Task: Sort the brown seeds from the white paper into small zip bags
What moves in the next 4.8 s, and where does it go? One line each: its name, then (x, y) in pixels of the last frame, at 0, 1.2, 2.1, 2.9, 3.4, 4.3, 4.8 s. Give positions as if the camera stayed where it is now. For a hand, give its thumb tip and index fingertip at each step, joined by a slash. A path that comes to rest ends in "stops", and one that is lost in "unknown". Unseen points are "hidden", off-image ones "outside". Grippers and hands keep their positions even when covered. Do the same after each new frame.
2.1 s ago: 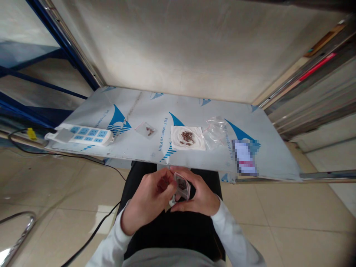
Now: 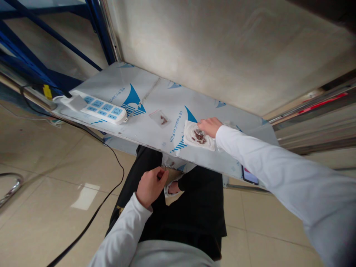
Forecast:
small clear zip bag: (199, 133) (202, 135) (210, 133) (235, 136) hidden hidden hidden
small clear zip bag: (160, 118) (160, 118) (160, 118) (161, 120) (185, 132) (191, 178) (190, 178)
left hand: (168, 172)/(166, 179) (204, 140)/(199, 135) (200, 135)/(199, 136) (166, 125)/(162, 119) (184, 149)/(189, 141) (198, 177)/(194, 180) (198, 185)/(195, 187)
right hand: (205, 129)/(200, 127) (203, 135)/(204, 124) (198, 124)/(210, 129) (234, 132)/(236, 130) (206, 135)/(197, 139) (196, 187)/(195, 175) (198, 184)/(191, 187)

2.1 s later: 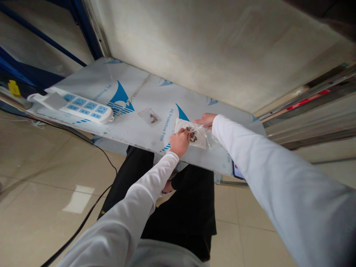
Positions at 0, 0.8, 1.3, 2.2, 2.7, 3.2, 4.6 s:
small clear zip bag: (200, 131) (225, 133) hidden hidden hidden hidden hidden
small clear zip bag: (150, 116) (150, 119) (173, 131) (179, 178) (178, 178) (179, 185) (196, 132)
left hand: (190, 133)/(189, 134) (155, 124)/(151, 118) (172, 148)/(177, 139) (184, 177)/(181, 179) (184, 185)/(182, 187) (178, 186)/(174, 190) (165, 176)/(164, 180)
right hand: (188, 122)/(200, 126) (224, 129)/(226, 127) (193, 133)/(184, 137) (182, 187)/(181, 175) (184, 184)/(177, 187) (187, 188)/(186, 182) (197, 136)/(196, 128)

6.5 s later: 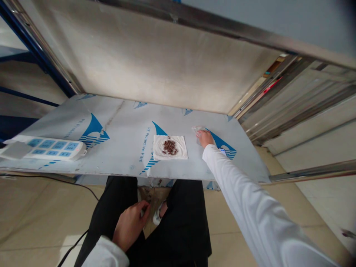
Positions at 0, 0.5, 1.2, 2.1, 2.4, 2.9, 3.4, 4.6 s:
pile of empty clear zip bags: (200, 133) (159, 127) (119, 141) stops
small clear zip bag: hidden hidden hidden hidden hidden (108, 144) (125, 173) (154, 192)
left hand: (148, 208)/(149, 213) (149, 206)/(151, 210) (143, 199)/(147, 197) (148, 202)/(152, 204) (116, 181)/(119, 180) (110, 141)/(110, 140) (124, 174)/(123, 174) (154, 191)/(154, 203)
right hand: (198, 136)/(197, 133) (158, 127)/(157, 123) (126, 154)/(132, 138) (158, 133)/(157, 131) (126, 152)/(125, 147) (131, 154)/(126, 143) (127, 161)/(128, 159) (155, 202)/(152, 197)

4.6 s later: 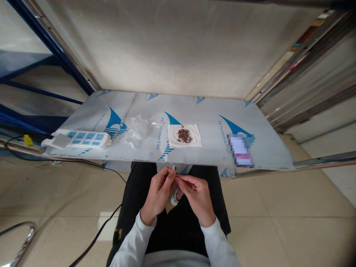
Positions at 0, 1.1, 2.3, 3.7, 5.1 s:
small clear zip bag: (174, 172) (177, 176) (180, 185) (176, 144) (174, 151)
left hand: (175, 171)/(175, 181) (175, 178)/(174, 178) (184, 193)/(183, 162) (183, 145)/(178, 139) (182, 147)/(176, 143)
right hand: (176, 180)/(173, 175) (186, 177)/(183, 175) (176, 187)/(176, 185) (177, 145)/(173, 142) (186, 140)/(185, 137)

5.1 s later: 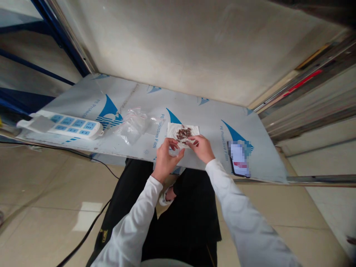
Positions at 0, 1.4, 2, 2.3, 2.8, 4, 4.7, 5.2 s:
small clear zip bag: (174, 153) (175, 155) (175, 158) (184, 159) (190, 158) (179, 180) (180, 183) (180, 185)
left hand: (183, 150)/(177, 144) (182, 152)/(177, 145) (178, 149)/(181, 138) (187, 144)/(186, 142) (191, 148)/(189, 148) (178, 168)/(177, 167) (181, 174)/(181, 172) (183, 177)/(181, 173)
right hand: (186, 142)/(186, 139) (187, 139)/(185, 136) (183, 156)/(181, 156) (193, 154)/(189, 153) (200, 149)/(196, 146) (187, 173)/(185, 169) (187, 175)/(183, 173) (186, 176)/(183, 173)

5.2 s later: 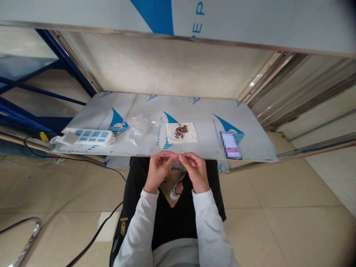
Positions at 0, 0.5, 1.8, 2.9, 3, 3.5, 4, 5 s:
small clear zip bag: (177, 165) (177, 162) (195, 148) (200, 133) stops
small clear zip bag: (154, 127) (154, 127) (154, 127) (164, 133) (165, 134) (170, 150) (173, 153) (170, 150)
left hand: (178, 157)/(177, 156) (174, 155)/(174, 158) (161, 146)/(166, 150) (160, 138)/(159, 135) (163, 143)/(162, 138) (169, 143)/(170, 144) (176, 164)/(172, 147) (175, 151)/(173, 143)
right hand: (180, 157)/(179, 156) (184, 154)/(182, 154) (201, 139)/(198, 138) (177, 130)/(178, 128) (169, 132)/(169, 132) (169, 150)/(168, 145) (178, 152)/(178, 158) (183, 135)/(181, 135)

